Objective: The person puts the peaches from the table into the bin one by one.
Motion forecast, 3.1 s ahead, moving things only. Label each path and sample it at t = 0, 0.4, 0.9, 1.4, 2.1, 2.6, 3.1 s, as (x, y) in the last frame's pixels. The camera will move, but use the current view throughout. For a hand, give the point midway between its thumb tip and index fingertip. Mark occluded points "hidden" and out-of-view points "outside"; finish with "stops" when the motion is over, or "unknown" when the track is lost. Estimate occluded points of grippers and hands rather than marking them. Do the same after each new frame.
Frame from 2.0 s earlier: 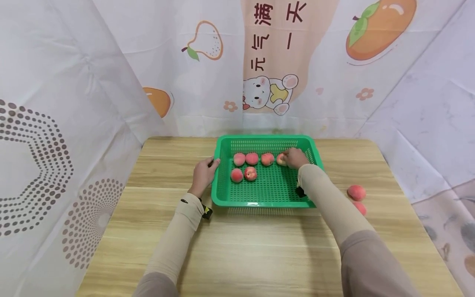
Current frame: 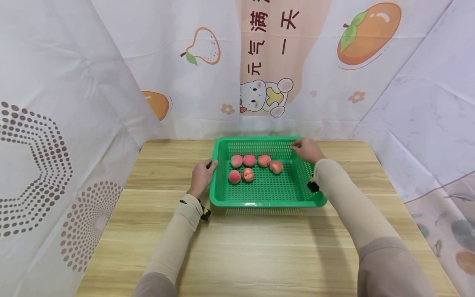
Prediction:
right hand: (296, 148) (302, 144) (309, 143) (316, 145) (326, 150) (333, 151) (341, 154)

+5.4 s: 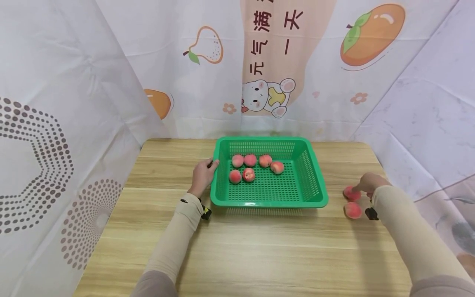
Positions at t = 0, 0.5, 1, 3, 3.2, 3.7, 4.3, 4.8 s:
reddish pink peach: (351, 194) (353, 193) (353, 193) (353, 192) (354, 191) (356, 188) (358, 183) (357, 177)
right hand: (362, 193) (360, 195) (358, 195) (359, 192) (359, 191) (362, 188) (363, 180) (363, 174)

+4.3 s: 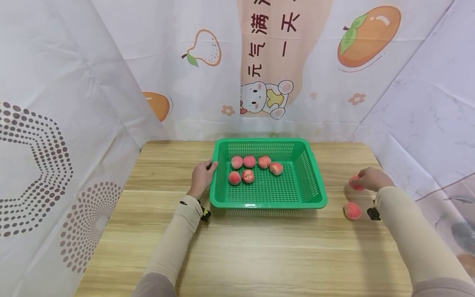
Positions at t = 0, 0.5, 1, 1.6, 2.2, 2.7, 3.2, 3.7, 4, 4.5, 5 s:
reddish pink peach: (357, 183) (356, 177) (354, 166) (350, 159) (352, 153) (351, 150) (345, 147) (340, 147) (336, 146) (329, 145) (324, 145)
right hand: (361, 180) (361, 174) (360, 163) (356, 156) (358, 150) (356, 147) (350, 143) (344, 144) (339, 143) (333, 142) (327, 143)

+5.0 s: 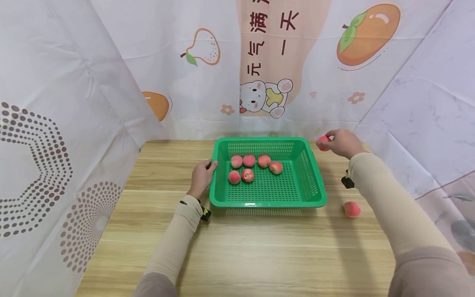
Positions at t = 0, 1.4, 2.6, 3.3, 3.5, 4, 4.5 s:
reddish pink peach: (324, 144) (295, 148) (273, 162) (268, 170) (267, 172) (265, 178) (265, 179)
right hand: (327, 142) (297, 147) (277, 161) (271, 170) (270, 172) (267, 179) (267, 179)

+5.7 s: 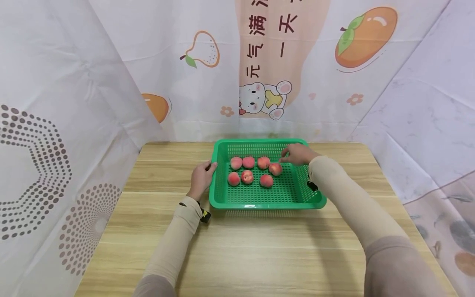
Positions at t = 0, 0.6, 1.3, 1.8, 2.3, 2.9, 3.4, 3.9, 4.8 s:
right hand: (285, 161) (300, 150) (316, 146) (331, 159) (338, 171) (343, 186) (352, 195) (359, 209) (360, 211)

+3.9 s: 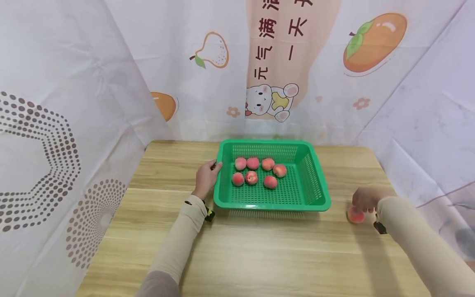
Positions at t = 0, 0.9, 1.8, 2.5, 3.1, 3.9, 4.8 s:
reddish pink peach: (355, 214) (356, 215) (356, 215) (356, 215) (356, 214) (357, 205) (359, 193)
right hand: (362, 213) (363, 215) (361, 215) (362, 215) (359, 215) (362, 205) (362, 192)

